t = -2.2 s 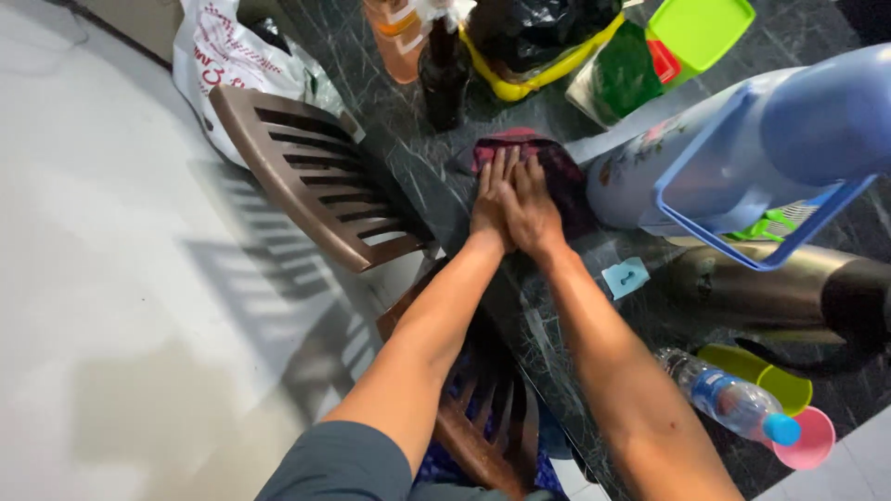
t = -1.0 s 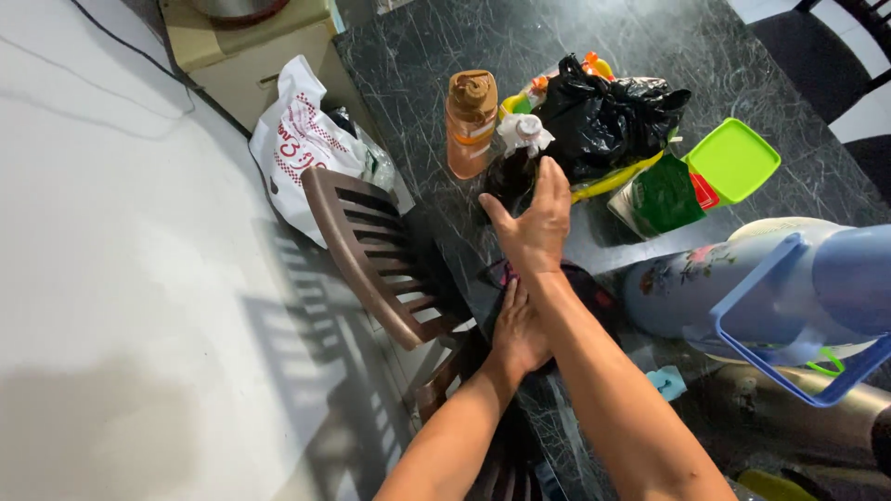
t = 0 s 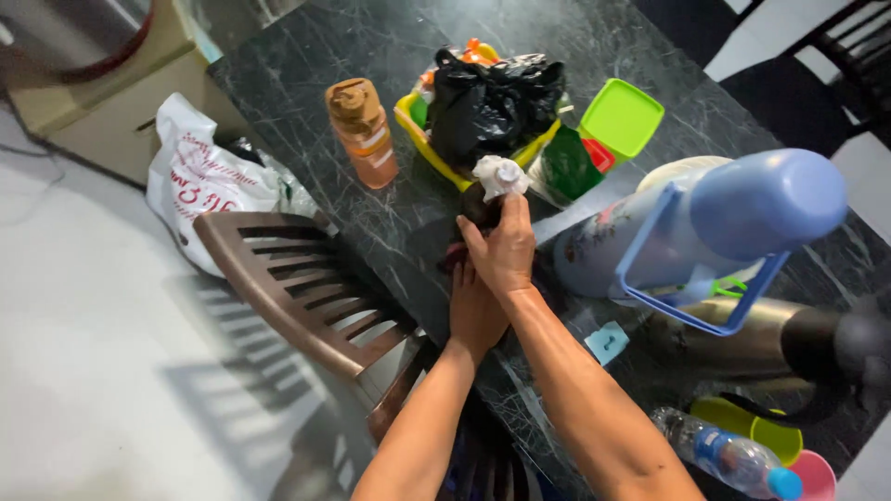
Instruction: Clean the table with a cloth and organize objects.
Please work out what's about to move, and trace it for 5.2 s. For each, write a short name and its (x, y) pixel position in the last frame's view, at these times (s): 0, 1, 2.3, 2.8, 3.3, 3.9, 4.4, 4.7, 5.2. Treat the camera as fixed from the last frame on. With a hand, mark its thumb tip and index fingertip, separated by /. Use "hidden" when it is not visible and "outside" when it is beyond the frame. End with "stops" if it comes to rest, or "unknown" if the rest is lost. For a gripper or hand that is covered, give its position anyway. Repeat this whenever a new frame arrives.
purple and pink cloth: (457, 260) (479, 229) (473, 217) (482, 221) (482, 214) (426, 220) (402, 210) (407, 243) (458, 259)
dark brown glass bottle with white wrapped top: (489, 199) (553, 205) (557, 218) (558, 214) (544, 215) stops
left hand: (517, 291)/(498, 251) (484, 250)/(477, 216) (472, 234)/(460, 205) (505, 253)/(495, 228) (491, 256)/(493, 228) (446, 237)/(427, 205) (414, 229)/(389, 204) (427, 268)/(397, 246) (454, 287)/(444, 253)
right hand: (461, 217)/(494, 186) (522, 216)/(579, 192) (525, 224)/(572, 207) (525, 227)/(589, 205) (466, 270)/(484, 239) (414, 246)/(417, 216) (382, 244)/(387, 211) (395, 284)/(388, 259) (430, 299)/(440, 260)

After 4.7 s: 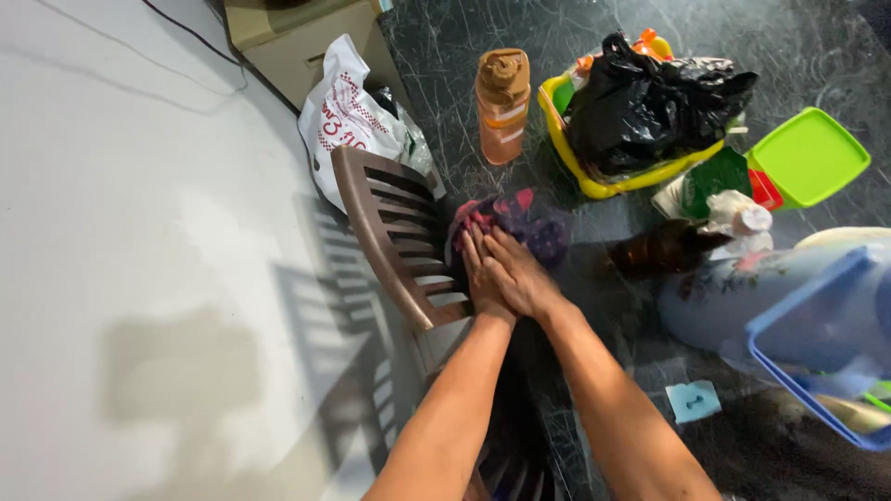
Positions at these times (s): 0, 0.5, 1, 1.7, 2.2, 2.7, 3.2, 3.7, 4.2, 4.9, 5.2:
purple and pink cloth: (512, 227) (559, 260) (559, 199) (567, 300) (544, 206) (557, 340) (584, 264) (599, 213) (593, 311) (627, 329) (636, 323)
left hand: (524, 258)/(501, 228) (543, 286)/(545, 249) (547, 229)/(548, 192) (556, 328)/(551, 287) (537, 239)/(541, 205) (547, 370)/(535, 328) (557, 292)/(575, 256) (578, 237)/(597, 205) (580, 346)/(597, 310) (596, 371)/(628, 336) (612, 356)/(637, 316)
right hand: (488, 262)/(489, 237) (519, 288)/(541, 254) (522, 219)/(546, 193) (530, 331)/(548, 295) (513, 232)/(535, 204) (526, 383)/(533, 345) (545, 279)/(572, 254) (567, 208)/(595, 200) (568, 338)/(596, 314) (585, 360)/(629, 331) (595, 335)/(638, 310)

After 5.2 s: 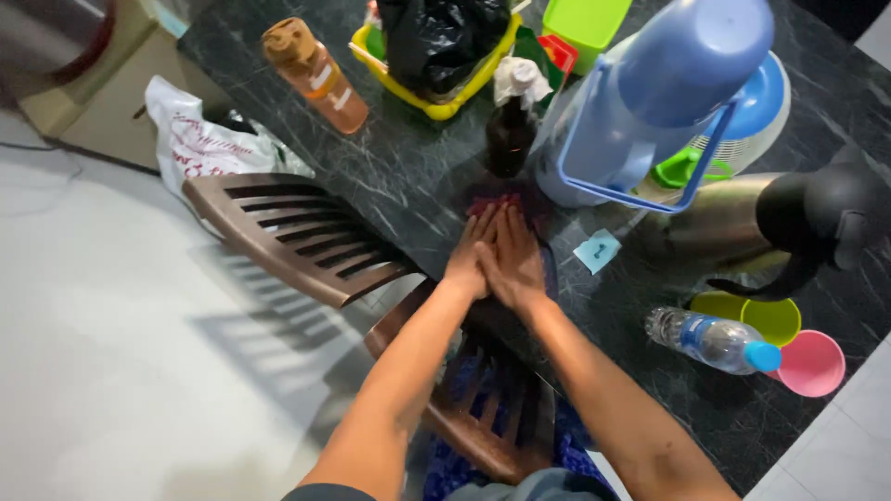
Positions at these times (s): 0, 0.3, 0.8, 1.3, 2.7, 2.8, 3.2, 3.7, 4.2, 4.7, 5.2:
purple and pink cloth: (508, 220) (513, 260) (522, 244) (526, 267) (450, 179) (454, 173) (452, 168) (440, 177) (464, 148) (466, 194) (441, 163)
dark brown glass bottle with white wrapped top: (511, 131) (511, 131) (511, 131) (507, 132) (350, 139) stops
left hand: (507, 257)/(510, 214) (486, 301)/(509, 273) (495, 229)/(488, 207) (514, 161)/(475, 124) (413, 199)/(366, 185) (428, 213)/(396, 191) (445, 204)/(440, 172) (441, 215)/(426, 182) (464, 184)/(455, 149) (481, 236)/(453, 193) (450, 190)/(435, 154)
right hand: (477, 246)/(503, 208) (491, 295)/(509, 255) (481, 259)/(492, 218) (467, 239)/(476, 206) (444, 212)/(443, 180) (446, 210)/(445, 176) (452, 205)/(450, 171) (448, 210)/(441, 180) (450, 172)/(454, 149) (455, 222)/(458, 198) (432, 209)/(434, 172)

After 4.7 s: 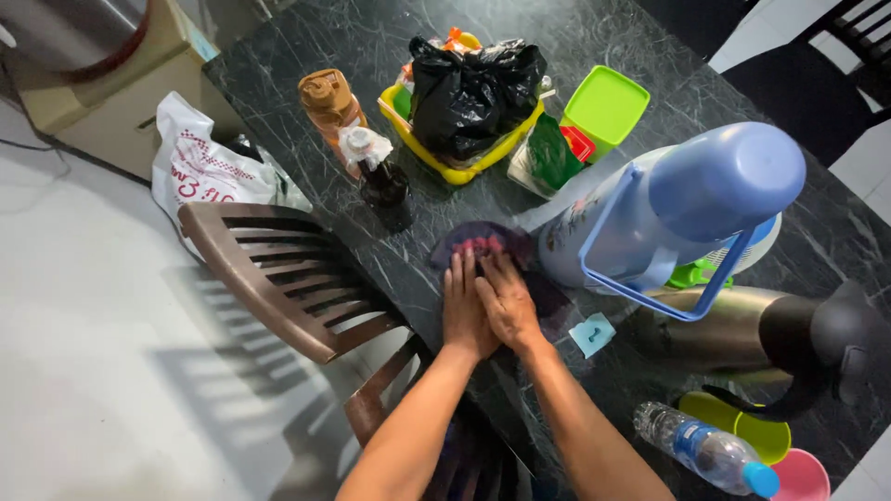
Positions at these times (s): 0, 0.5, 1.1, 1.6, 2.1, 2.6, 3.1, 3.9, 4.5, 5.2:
purple and pink cloth: (494, 257) (473, 222) (473, 263) (510, 197) (529, 263) (538, 297) (515, 295) (446, 302) (455, 314) (510, 320)
large blue thermos flask: (665, 212) (665, 212) (665, 212) (665, 212) (665, 212) (673, 213) (642, 201) (477, 192) (478, 187) (463, 192)
left hand: (504, 302)/(482, 255) (476, 248)/(466, 212) (473, 303)/(455, 268) (504, 230)/(506, 194) (526, 304)/(524, 266) (522, 306)/(519, 270) (489, 294)/(487, 262) (441, 319)/(419, 288) (459, 324)/(433, 301) (493, 338)/(475, 313)
right hand: (479, 284)/(484, 259) (459, 267)/(466, 231) (466, 325)/(473, 290) (486, 235)/(505, 204) (522, 300)/(535, 281) (596, 288)/(633, 285) (568, 281)/(574, 293) (458, 298)/(471, 295) (464, 297)/(476, 295) (523, 331)/(534, 309)

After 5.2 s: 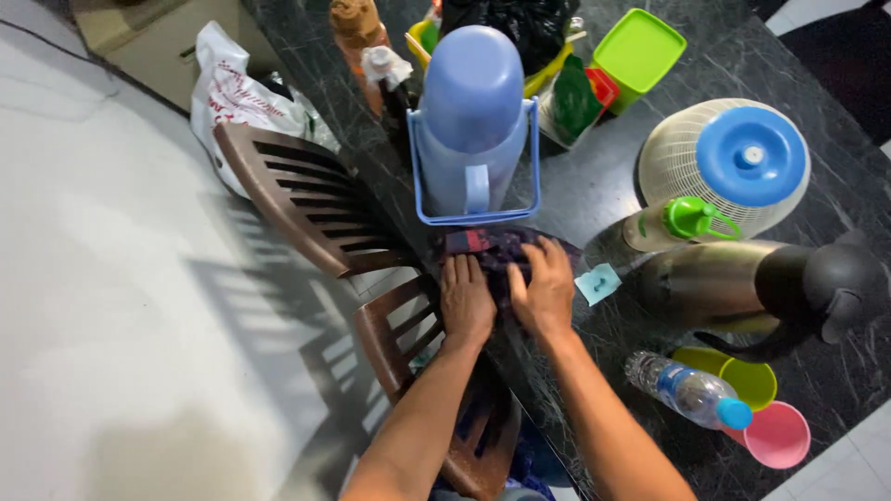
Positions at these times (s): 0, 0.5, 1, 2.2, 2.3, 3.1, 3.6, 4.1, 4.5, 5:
purple and pink cloth: (501, 257) (550, 226) (564, 165) (552, 241) (554, 240) (571, 181) (551, 191) (550, 205) (530, 264) (531, 285)
left hand: (485, 276)/(470, 252) (528, 264)/(528, 241) (568, 208)/(559, 169) (504, 287)/(497, 248) (507, 286)/(501, 247) (551, 203)/(545, 174) (565, 249)/(559, 207) (552, 250)/(550, 210) (529, 307)/(528, 272) (535, 326)/(539, 290)
right hand: (511, 265)/(524, 246) (539, 249)/(542, 220) (539, 179)/(551, 160) (489, 210)/(500, 208) (490, 210)/(501, 206) (541, 211)/(560, 190) (520, 218)/(540, 193) (521, 227)/(536, 205) (519, 296)/(531, 274) (524, 326)/(548, 298)

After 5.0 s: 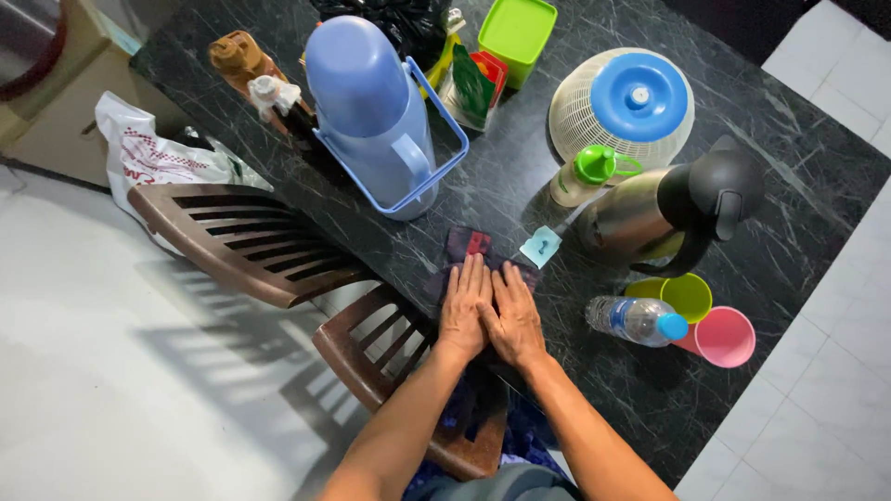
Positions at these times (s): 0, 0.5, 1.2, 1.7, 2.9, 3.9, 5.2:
purple and pink cloth: (476, 262) (461, 267) (464, 299) (440, 281) (427, 265) (477, 235) (494, 152)
small light blue packet: (540, 246) (538, 243) (445, 239) (376, 250) (349, 236) (360, 231) (360, 231)
left hand: (491, 299)/(485, 264) (498, 297)/(488, 264) (473, 310)/(450, 282) (445, 307)/(423, 283) (410, 295)/(381, 273) (481, 254)/(469, 219) (488, 171)/(461, 147)
right hand: (479, 301)/(496, 269) (472, 274)/(498, 250) (409, 305)/(417, 268) (366, 318)/(363, 284) (347, 289)/(336, 268) (451, 272)/(464, 229) (465, 173)/(462, 149)

